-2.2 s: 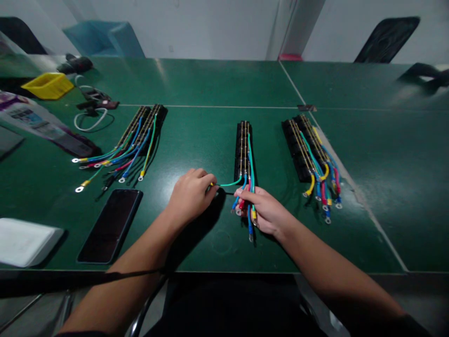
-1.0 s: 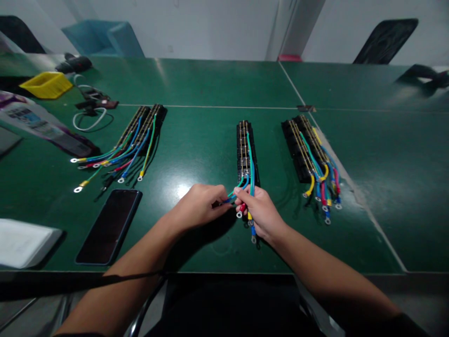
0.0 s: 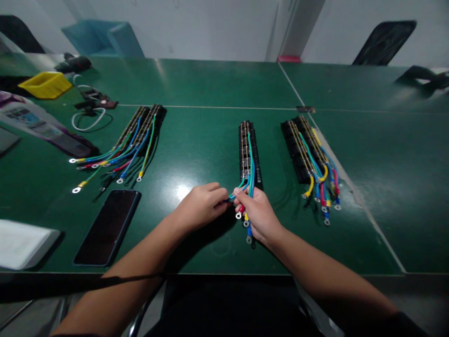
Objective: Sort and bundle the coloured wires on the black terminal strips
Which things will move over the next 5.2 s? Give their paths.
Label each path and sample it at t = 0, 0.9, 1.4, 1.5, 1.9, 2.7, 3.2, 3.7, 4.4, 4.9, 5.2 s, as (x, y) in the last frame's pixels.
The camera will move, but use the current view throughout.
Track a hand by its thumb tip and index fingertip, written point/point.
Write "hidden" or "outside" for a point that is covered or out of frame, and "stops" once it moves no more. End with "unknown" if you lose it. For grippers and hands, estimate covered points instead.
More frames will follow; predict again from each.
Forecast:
left hand: (227, 202)/(222, 204) (229, 204)/(222, 207) (231, 203)/(226, 208) (230, 203)/(224, 209) (230, 204)/(224, 206) (228, 203)/(225, 205) (229, 202)/(226, 207) (234, 205)/(225, 207) (236, 209)/(229, 213) stops

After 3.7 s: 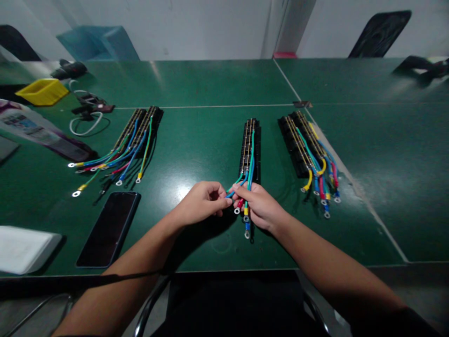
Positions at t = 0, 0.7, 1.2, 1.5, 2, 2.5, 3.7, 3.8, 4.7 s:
left hand: (232, 202)/(224, 204) (235, 206)/(228, 210) (235, 206)/(229, 208) (235, 207)/(230, 209) (234, 204)/(230, 209) (236, 209)/(231, 212) (237, 209)/(230, 211) (238, 208)/(230, 210) (235, 200)/(230, 199)
right hand: (231, 185)/(234, 191) (233, 187)/(235, 193) (235, 187)/(239, 196) (234, 187)/(240, 197) (233, 192)/(240, 197) (232, 193)/(239, 201) (233, 194)/(241, 199) (232, 193)/(240, 198) (233, 185)/(238, 192)

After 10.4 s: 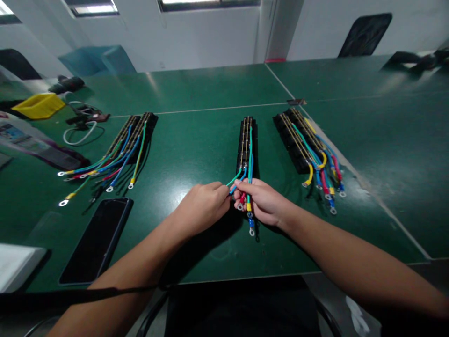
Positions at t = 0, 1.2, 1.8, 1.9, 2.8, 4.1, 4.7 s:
left hand: (229, 198)/(223, 202) (231, 200)/(224, 202) (231, 199)/(224, 203) (230, 198)/(223, 202) (227, 194)/(224, 200) (236, 193)/(238, 201) (238, 195)/(233, 204)

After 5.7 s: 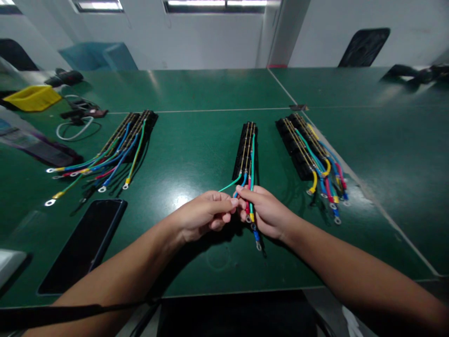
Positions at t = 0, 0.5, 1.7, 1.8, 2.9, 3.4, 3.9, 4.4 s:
left hand: (240, 203)/(236, 214) (240, 201)/(239, 213) (241, 201)/(236, 213) (240, 200)/(237, 213) (240, 201)/(237, 214) (239, 209)/(228, 207) (232, 203)/(224, 212) (231, 204)/(227, 208)

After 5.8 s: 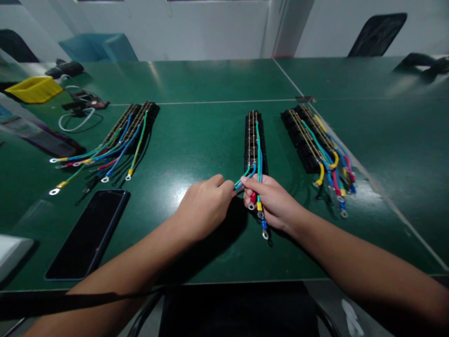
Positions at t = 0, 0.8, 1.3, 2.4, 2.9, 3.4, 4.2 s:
left hand: (235, 193)/(227, 197) (236, 195)/(229, 199) (236, 195)/(230, 199) (237, 193)/(232, 198) (235, 192)/(231, 198) (241, 187)/(235, 203) (242, 190)/(241, 200)

